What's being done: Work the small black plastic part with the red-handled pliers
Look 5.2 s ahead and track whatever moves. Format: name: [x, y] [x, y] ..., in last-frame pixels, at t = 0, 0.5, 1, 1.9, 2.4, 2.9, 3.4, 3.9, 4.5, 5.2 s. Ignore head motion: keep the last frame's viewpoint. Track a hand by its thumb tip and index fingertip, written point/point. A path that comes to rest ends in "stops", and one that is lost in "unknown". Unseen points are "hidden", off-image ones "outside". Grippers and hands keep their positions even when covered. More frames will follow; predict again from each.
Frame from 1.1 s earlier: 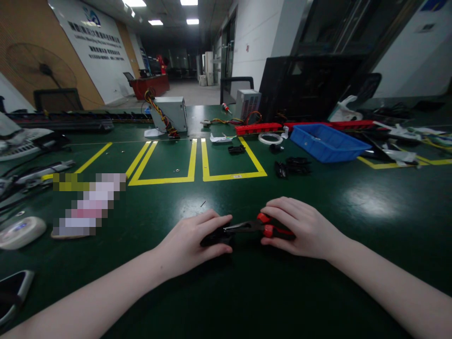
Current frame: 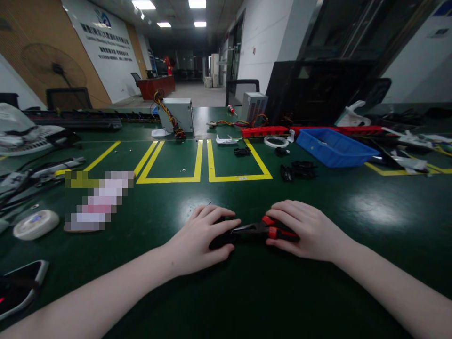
red-handled pliers: [266, 231] [265, 231] [265, 232] [267, 233] [264, 232] [264, 232] [265, 233] [264, 220] [262, 217] [266, 222]
left hand: [229, 244]/[244, 222] [228, 248]/[239, 209] [236, 252]/[238, 212] [235, 254]/[238, 213] [238, 258]/[235, 214] [237, 256]/[237, 204] [239, 262]/[235, 213] [236, 250]/[234, 208] stops
right hand: [269, 238]/[266, 216] [268, 240]/[265, 218] [268, 239]/[265, 215] [267, 242]/[263, 217] [268, 241]/[262, 218] [268, 241]/[261, 219] [268, 241]/[261, 218] [269, 223]/[265, 207] [273, 220]/[269, 214] [270, 229]/[269, 206]

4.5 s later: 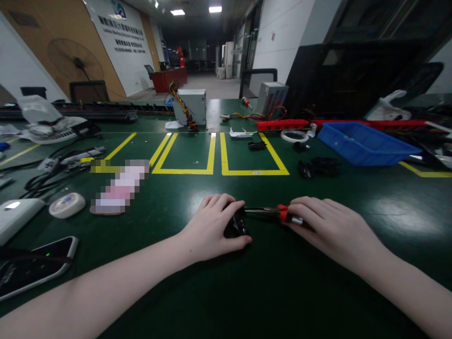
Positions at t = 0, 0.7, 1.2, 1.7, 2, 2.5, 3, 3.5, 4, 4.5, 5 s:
red-handled pliers: [280, 214] [284, 219] [283, 224] [284, 227] [283, 228] [284, 230] [281, 231] [283, 224] stops
left hand: [251, 239]/[248, 202] [252, 243]/[247, 202] [253, 241]/[249, 201] [254, 247]/[253, 202] [252, 246]/[252, 200] [252, 246]/[255, 201] [259, 255]/[241, 213] [251, 240]/[245, 221] [255, 242]/[245, 224] stops
right hand: [292, 218]/[287, 211] [288, 227]/[288, 203] [288, 232]/[287, 206] [289, 236]/[287, 211] [289, 237]/[288, 213] [290, 238]/[287, 213] [288, 241]/[285, 216] [289, 232]/[288, 212] stops

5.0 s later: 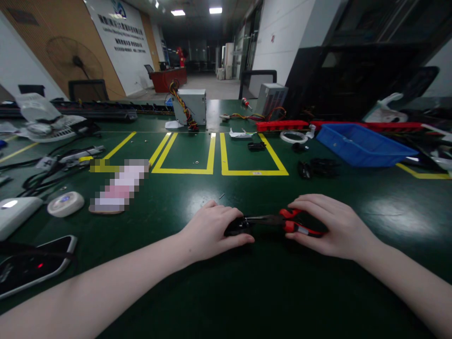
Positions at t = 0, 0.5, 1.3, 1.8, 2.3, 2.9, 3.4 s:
left hand: [254, 241]/[242, 226] [250, 242]/[243, 225] [254, 243]/[246, 226] [253, 245]/[250, 221] [256, 247]/[250, 224] [258, 250]/[249, 232] [253, 246]/[253, 219]

